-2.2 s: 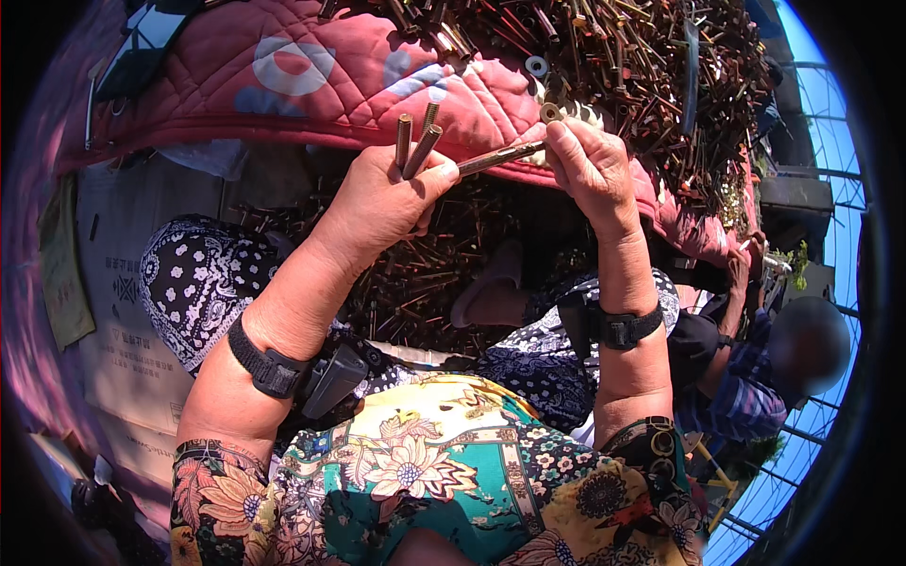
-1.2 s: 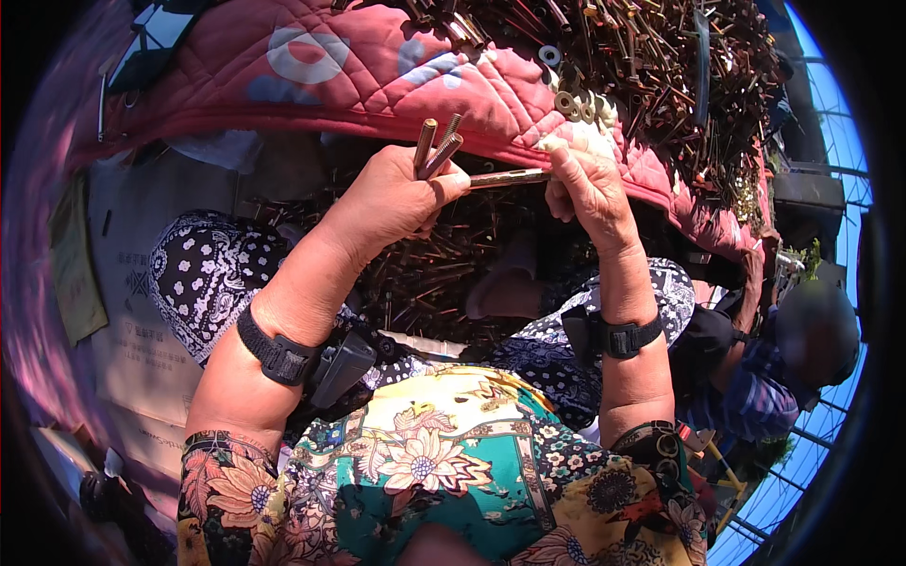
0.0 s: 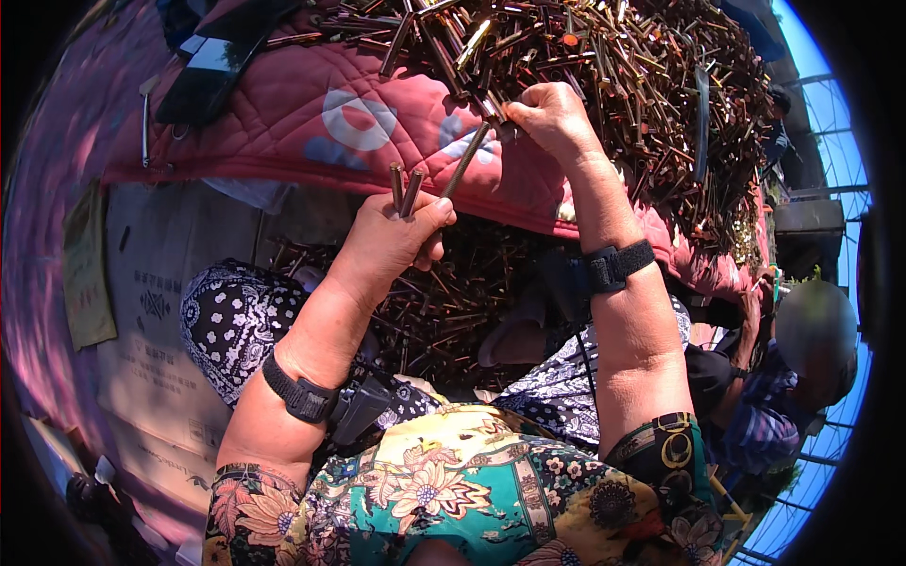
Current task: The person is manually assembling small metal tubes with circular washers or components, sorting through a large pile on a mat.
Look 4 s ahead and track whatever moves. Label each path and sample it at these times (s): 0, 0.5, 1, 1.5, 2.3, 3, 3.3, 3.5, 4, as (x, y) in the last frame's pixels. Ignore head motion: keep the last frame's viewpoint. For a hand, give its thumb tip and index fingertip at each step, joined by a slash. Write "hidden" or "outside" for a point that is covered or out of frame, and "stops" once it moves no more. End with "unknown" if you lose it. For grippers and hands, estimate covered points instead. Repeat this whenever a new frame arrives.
bunch of metal bolts: (405, 191) (445, 212) (448, 235) (387, 185) (441, 212) (453, 230) (457, 239) (457, 244) (449, 230)
brass-colored metal tube: (497, 106) (575, 182) (571, 177) (475, 144) (516, 208) (522, 260) (520, 274) (517, 277) (517, 260)
small metal nut: hidden hidden hidden hidden (563, 183) (566, 249) (558, 263) (555, 269) (590, 245)
left hand: (450, 205)/(451, 221) (472, 237)/(466, 242) (460, 231)/(455, 222) (444, 190)/(444, 190) (478, 233)/(473, 236) (489, 268)/(473, 283) (486, 280)/(467, 295) (484, 283)/(463, 298) (480, 272)/(462, 287)
right hand: (503, 106)/(515, 111) (614, 175)/(601, 170) (607, 166)/(596, 165) (533, 97)/(531, 103) (568, 189)/(561, 175) (573, 256)/(562, 239) (572, 276)/(571, 266) (564, 271)/(561, 260) (590, 247)/(593, 233)

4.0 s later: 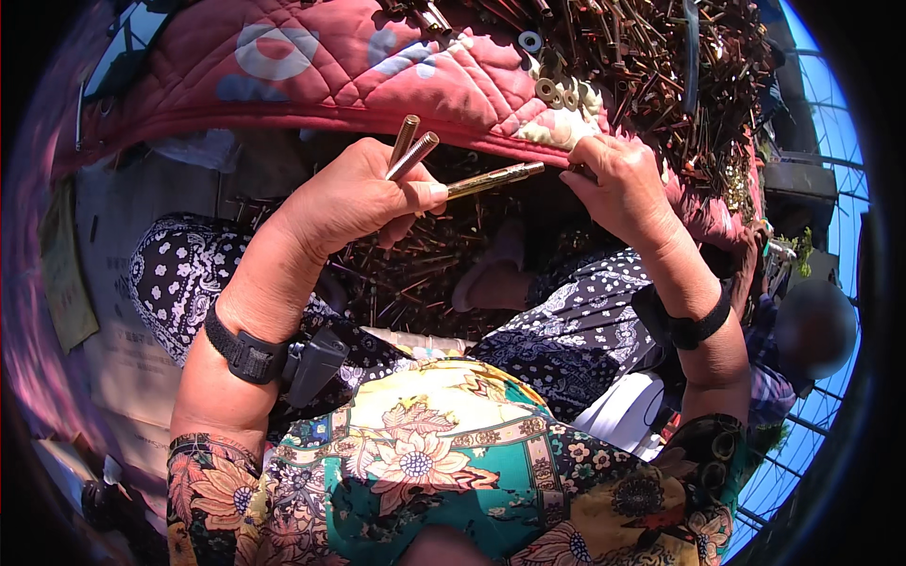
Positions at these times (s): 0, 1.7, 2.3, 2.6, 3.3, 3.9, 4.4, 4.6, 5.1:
bunch of metal bolts: (409, 150) (413, 161) (411, 154) (417, 153) (397, 163) (393, 131) (417, 138) (419, 144) (410, 149)
dark metal tube: hidden hidden hidden hidden hidden (554, 38) (585, 68) (570, 66) (513, 80)
small metal nut: (573, 168) (537, 181) (542, 170) (525, 176) hidden hidden hidden hidden hidden
left hand: (447, 194)/(429, 215) (447, 199)/(430, 215) (444, 194)/(426, 210) (446, 194)/(427, 210) (455, 193)/(471, 187) (434, 142)/(438, 166) (457, 155)/(456, 178) (458, 159)/(457, 175) (428, 147)/(423, 137)
right hand: (574, 171)/(576, 155) (547, 154)/(542, 189) (530, 181)/(525, 191) (541, 150)/(535, 183) (513, 106)/(499, 123) (556, 58)/(564, 45) (565, 83)/(559, 82) (548, 80)/(545, 74) (545, 61)/(541, 46)

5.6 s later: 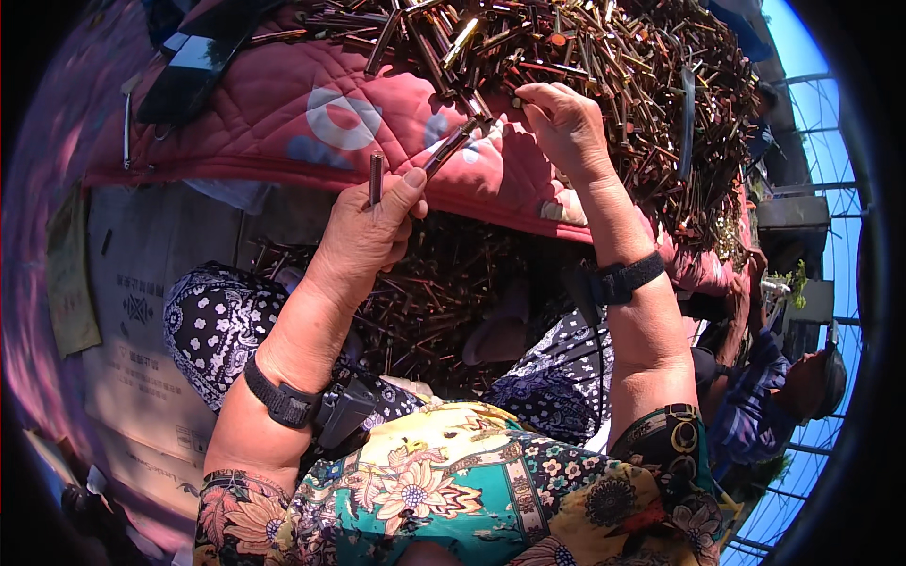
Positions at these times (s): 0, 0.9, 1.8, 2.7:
bunch of metal bolts: (377, 180) (428, 204) (447, 228) (446, 234)
dark metal tube: (449, 147) (502, 198) (512, 223) (510, 239)
small metal nut: (517, 102) (537, 174) (546, 211) (549, 228)
left hand: (420, 172)/(417, 215) (468, 212)/(453, 253) (482, 239)/(449, 258) (480, 247)/(449, 274)
right hand: (526, 106)/(518, 92) (542, 178)/(532, 162) (543, 207)/(544, 225) (548, 221)/(539, 239)

